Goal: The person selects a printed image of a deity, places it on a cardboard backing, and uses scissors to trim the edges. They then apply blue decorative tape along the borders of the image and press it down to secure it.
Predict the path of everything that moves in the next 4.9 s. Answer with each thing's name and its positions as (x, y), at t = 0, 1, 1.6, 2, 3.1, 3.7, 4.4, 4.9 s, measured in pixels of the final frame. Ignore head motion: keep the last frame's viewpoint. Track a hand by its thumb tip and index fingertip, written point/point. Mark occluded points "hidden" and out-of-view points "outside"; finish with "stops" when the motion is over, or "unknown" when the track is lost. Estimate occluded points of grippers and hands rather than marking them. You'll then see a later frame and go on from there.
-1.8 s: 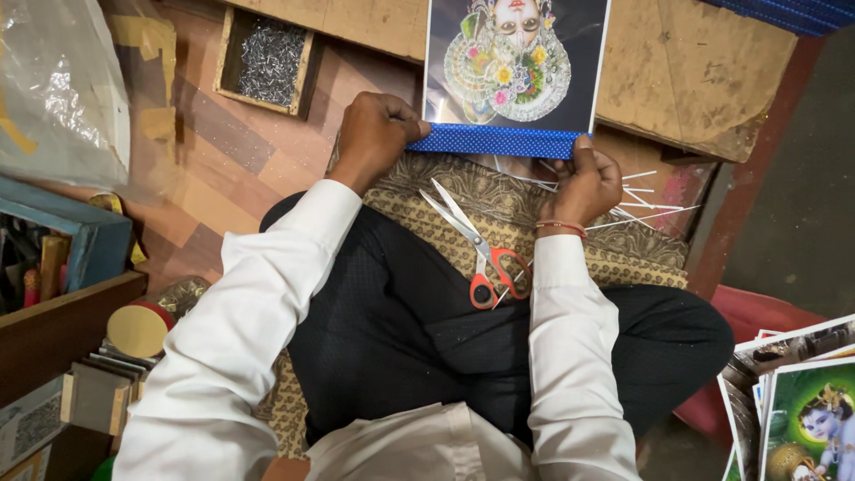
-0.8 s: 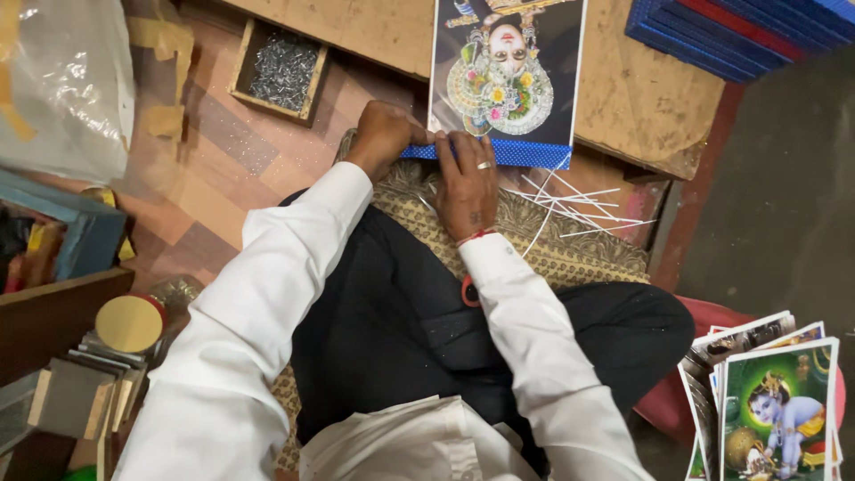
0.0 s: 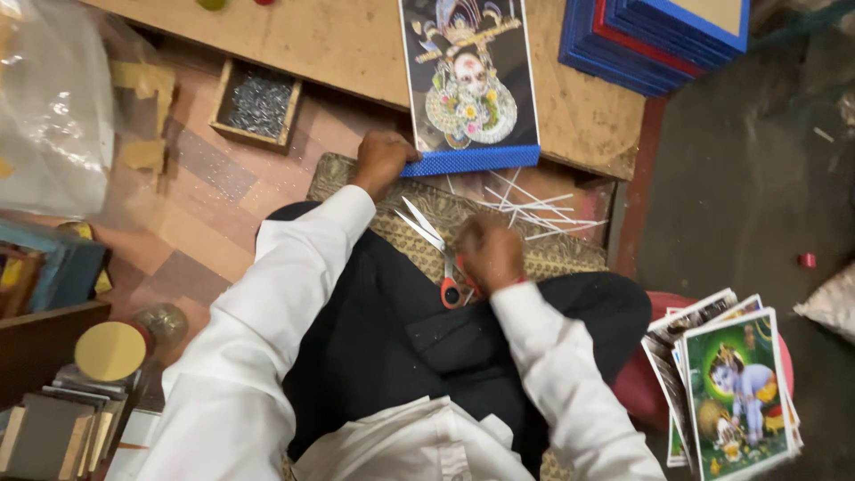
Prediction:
deity picture board with blue tape edge: (469, 77) (470, 87) (472, 88) (470, 85) (503, 99) (562, 147) (505, 189) (501, 200)
orange-handled scissors: (444, 250) (426, 236) (428, 228) (427, 242) (440, 256) stops
left hand: (414, 152)/(414, 153) (409, 151)/(419, 131) (408, 149)/(419, 130) (402, 145)/(410, 124) (464, 142)/(456, 151) (509, 96)/(479, 42) (466, 124)/(461, 122) (461, 130)/(450, 143)
right hand: (472, 230)/(480, 223) (434, 246)/(413, 246) (428, 244)/(422, 237) (426, 260)/(425, 245) (448, 189)/(464, 167) (659, 160)/(679, 143) (597, 176)/(595, 183) (588, 189)/(587, 196)

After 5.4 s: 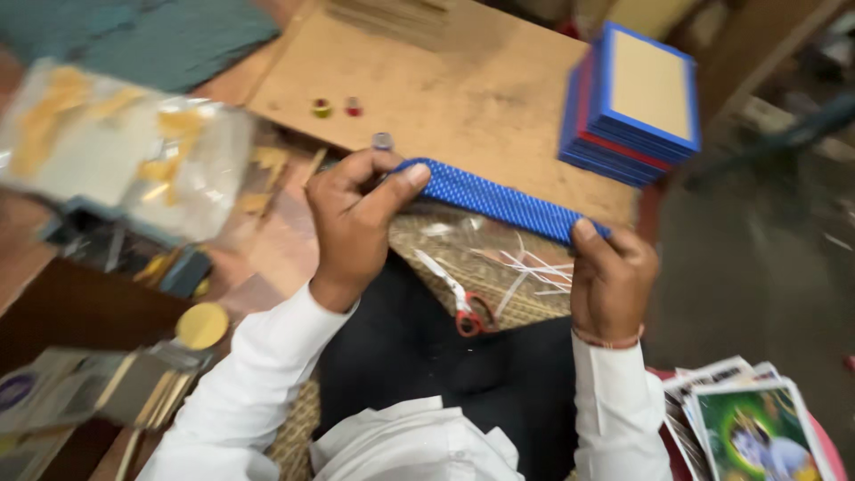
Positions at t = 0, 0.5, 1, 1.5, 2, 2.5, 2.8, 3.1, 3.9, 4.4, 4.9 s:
deity picture board with blue tape edge: (478, 230) (419, 247) (410, 251) (418, 231) (416, 218) (433, 216) (431, 226) (425, 223) (429, 243) (426, 244) (524, 50)
clear plastic strip: hidden hidden hidden hidden hidden hidden hidden hidden (612, 216) (596, 204) (793, 92)
left hand: (413, 177)/(411, 182) (350, 202)/(349, 212) (357, 221)/(356, 222) (346, 184)/(343, 190) (332, 160)/(331, 159) (362, 158)/(358, 159) (363, 164)/(359, 169) (367, 152)/(362, 159) (379, 200)/(375, 208) (384, 203)/(382, 207) outside
right hand: (582, 230)/(579, 235) (510, 240)/(531, 229) (444, 253)/(432, 238) (518, 234)/(515, 229) (578, 221)/(598, 218) (549, 232)/(555, 228) (520, 234)/(523, 241) (539, 208)/(533, 213) (536, 237)/(543, 213) (531, 224)/(542, 200) (703, 87)/(734, 70)

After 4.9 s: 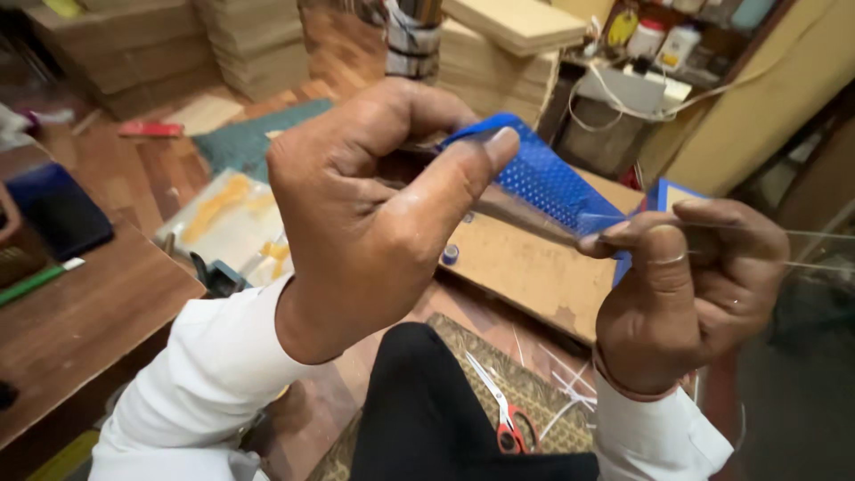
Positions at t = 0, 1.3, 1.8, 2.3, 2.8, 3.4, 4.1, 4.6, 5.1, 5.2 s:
deity picture board with blue tape edge: (528, 200) (534, 221) (540, 245) (520, 251) (514, 250) (510, 264) (556, 273) (558, 259) (548, 264) (550, 267)
clear plastic strip: (728, 240) (827, 223) outside (771, 260) (757, 251) hidden hidden hidden hidden hidden
left hand: (487, 141)/(471, 145) (515, 97)/(505, 95) (509, 134)/(501, 134) (500, 162)/(490, 161) (491, 180)/(485, 178) (460, 193)/(457, 190) (525, 220)/(522, 224) (534, 210)/(532, 216) (531, 218)/(528, 223) (531, 218)/(526, 223)
right hand: (666, 231)/(691, 224) (662, 229)/(683, 213) (709, 220)/(733, 211) (631, 256)/(650, 241) (619, 249)/(640, 232) (614, 280)/(615, 272) (667, 271)/(672, 268) (569, 229)/(576, 232) (569, 235)/(576, 242) (569, 236)/(576, 243)

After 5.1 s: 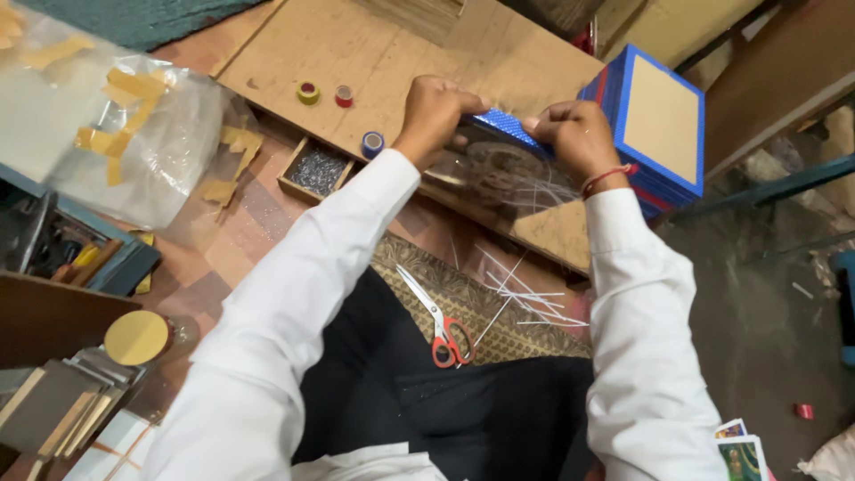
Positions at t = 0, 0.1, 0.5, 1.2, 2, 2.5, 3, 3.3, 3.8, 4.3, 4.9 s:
deity picture board with blue tape edge: (501, 163) (502, 166) (499, 169) (494, 170) (534, 176) (527, 179) (524, 180) (521, 173) (521, 170) (515, 159) (522, 167)
left hand: (485, 99)/(480, 104) (484, 98)/(477, 104) (486, 103)/(477, 102) (465, 90)/(462, 87) (559, 161)/(548, 117) (566, 147)/(554, 123) (559, 144)/(552, 128) (572, 87)/(556, 83) (536, 127)/(538, 124) (499, 101)/(488, 91) (529, 142)/(533, 128)
right hand: (529, 123)/(536, 132) (528, 124)/(536, 133) (540, 114)/(542, 104) (509, 138)/(502, 124) (603, 159)/(601, 178) (594, 153)/(604, 180) (567, 174)/(572, 158) (563, 161)/(570, 148) (549, 144)/(558, 130) (601, 161)/(603, 158) (494, 187)/(501, 189)

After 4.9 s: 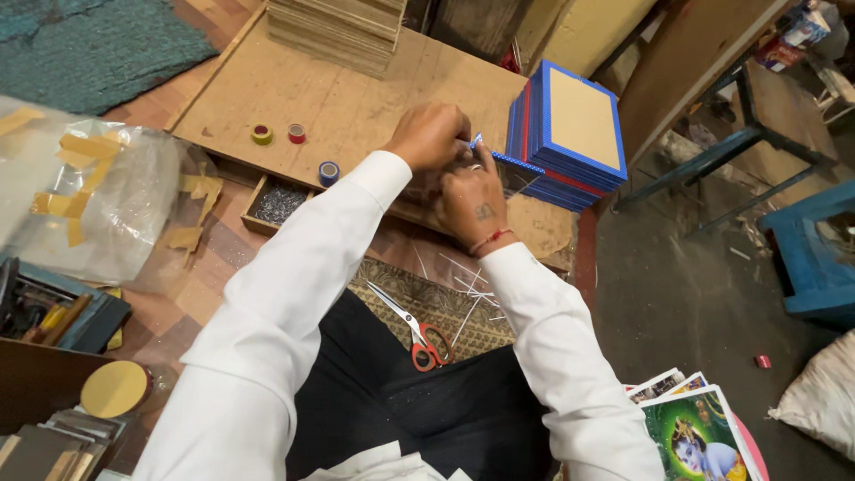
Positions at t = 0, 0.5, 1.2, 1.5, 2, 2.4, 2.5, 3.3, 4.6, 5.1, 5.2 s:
deity picture board with blue tape edge: (461, 171) (469, 186) (468, 189) (463, 188) (472, 184) (468, 178) (470, 179) (464, 175) (471, 177) stops
left hand: (463, 149)/(464, 137) (458, 159)/(463, 142) (462, 160)/(473, 143) (459, 160)/(474, 143) (468, 151)/(480, 138) (471, 141)/(480, 137) (469, 142)/(480, 138) (470, 147)/(479, 128) (469, 147)/(483, 136) stops
right hand: (439, 192)/(445, 193) (417, 205)/(437, 203) (411, 223)/(438, 205) (418, 224)/(441, 205) (434, 208)/(442, 200) (426, 215)/(448, 202) (431, 205)/(449, 199) (435, 214)/(438, 206) (433, 201)/(450, 196) stops

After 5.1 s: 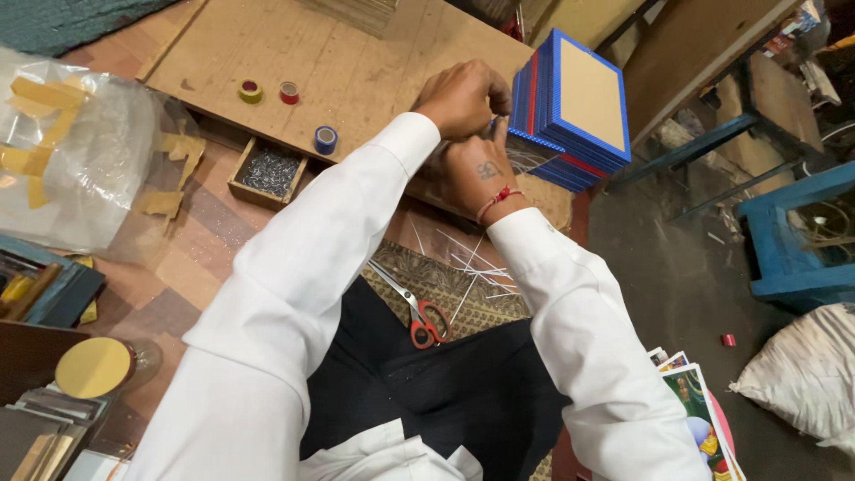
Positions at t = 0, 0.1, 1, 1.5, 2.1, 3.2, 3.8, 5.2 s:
deity picture board with blue tape edge: (484, 154) (484, 152) (479, 153) (475, 152) (479, 153) (478, 160) (478, 154) (476, 174)
left hand: (483, 110)/(501, 110) (482, 111)/(502, 110) (490, 116)/(496, 86) (490, 105)/(486, 101) (486, 111)/(478, 104) (494, 122)/(484, 117) (478, 111)/(479, 107) (461, 163)/(457, 163)
right hand: (447, 176)/(455, 167) (443, 177)/(451, 165) (495, 152)/(508, 140) (501, 134)/(511, 122) (501, 142)/(510, 121) (509, 131)/(506, 134) (516, 132)/(519, 119) (478, 177)/(482, 162)

